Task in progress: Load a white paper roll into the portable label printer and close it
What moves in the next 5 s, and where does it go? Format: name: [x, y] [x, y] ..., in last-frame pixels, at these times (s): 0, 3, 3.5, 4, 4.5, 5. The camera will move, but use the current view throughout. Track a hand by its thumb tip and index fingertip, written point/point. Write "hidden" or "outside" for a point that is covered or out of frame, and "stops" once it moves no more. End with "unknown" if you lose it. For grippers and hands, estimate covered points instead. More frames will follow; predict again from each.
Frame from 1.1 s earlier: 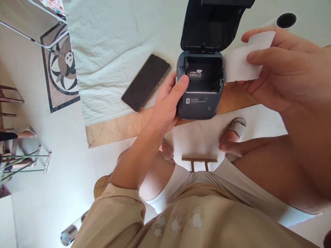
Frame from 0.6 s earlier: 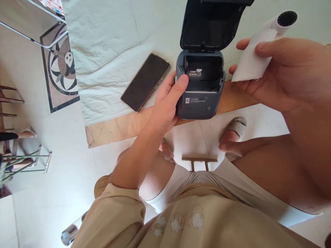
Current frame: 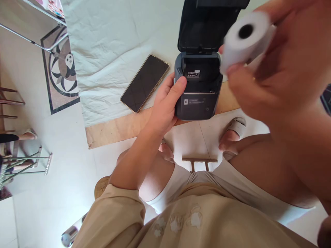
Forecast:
dark portable label printer: [199, 83] [204, 86] [200, 88] [197, 85] [201, 89] [201, 92]
left hand: [186, 71]/[192, 77] [196, 89]/[192, 73] [189, 78]/[194, 70] unknown

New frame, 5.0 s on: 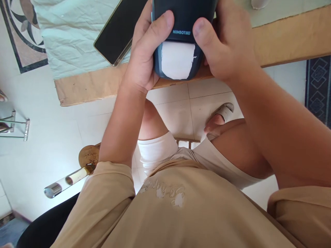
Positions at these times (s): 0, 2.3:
right hand: [196, 13]/[193, 13] [194, 11]/[190, 22]

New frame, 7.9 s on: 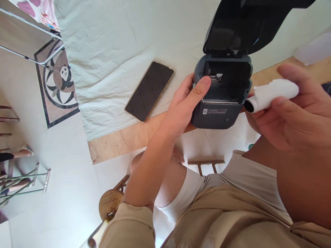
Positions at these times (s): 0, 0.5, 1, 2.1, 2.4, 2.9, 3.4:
thin white paper roll with wide black core: [272, 95] [289, 95] [266, 72] [230, 92] hidden hidden hidden
left hand: [211, 70]/[213, 81] [210, 70]/[213, 82] [211, 71]/[213, 80] [223, 106]/[209, 77] [231, 102]/[214, 76] [209, 79]/[216, 77] [191, 77]/[213, 78]
right hand: [264, 104]/[284, 69] [278, 96]/[278, 74] [242, 98]/[269, 44] unknown

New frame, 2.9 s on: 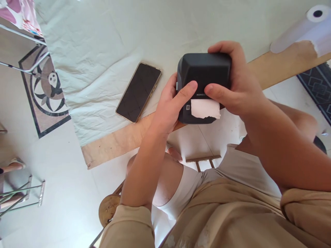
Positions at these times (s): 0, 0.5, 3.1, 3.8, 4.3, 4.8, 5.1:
thick white paper roll with small core: [300, 29] [300, 29] hidden hidden [291, 74] [263, 93] [274, 91]
left hand: [191, 77]/[196, 75] [173, 76]/[192, 76] [188, 72]/[192, 78] stops
right hand: [204, 91]/[207, 55] [213, 87]/[207, 51] unknown

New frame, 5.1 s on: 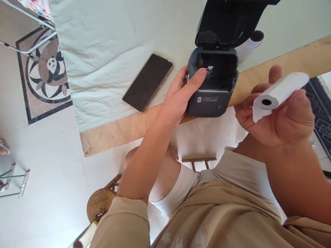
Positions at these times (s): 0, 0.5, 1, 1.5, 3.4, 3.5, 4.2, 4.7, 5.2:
dark portable label printer: [213, 80] [211, 80] [209, 81] [209, 80] [216, 82] [217, 80] [218, 83] [218, 85] [213, 83]
thick white paper roll with small core: [280, 92] [251, 81] [221, 70] [209, 71] [221, 86] [220, 86] hidden hidden [215, 81]
left hand: [205, 63]/[207, 70] [203, 66]/[206, 69] [206, 69]/[205, 69] [209, 68]/[205, 72] [215, 98]/[202, 56] [214, 97]/[200, 58] [215, 71]/[211, 69] [199, 65]/[205, 70] [200, 65]/[201, 75]

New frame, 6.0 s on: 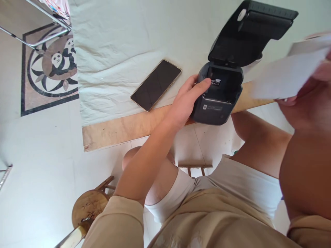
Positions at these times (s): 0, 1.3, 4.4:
thick white paper roll with small core: [305, 61] [286, 55] [286, 55]

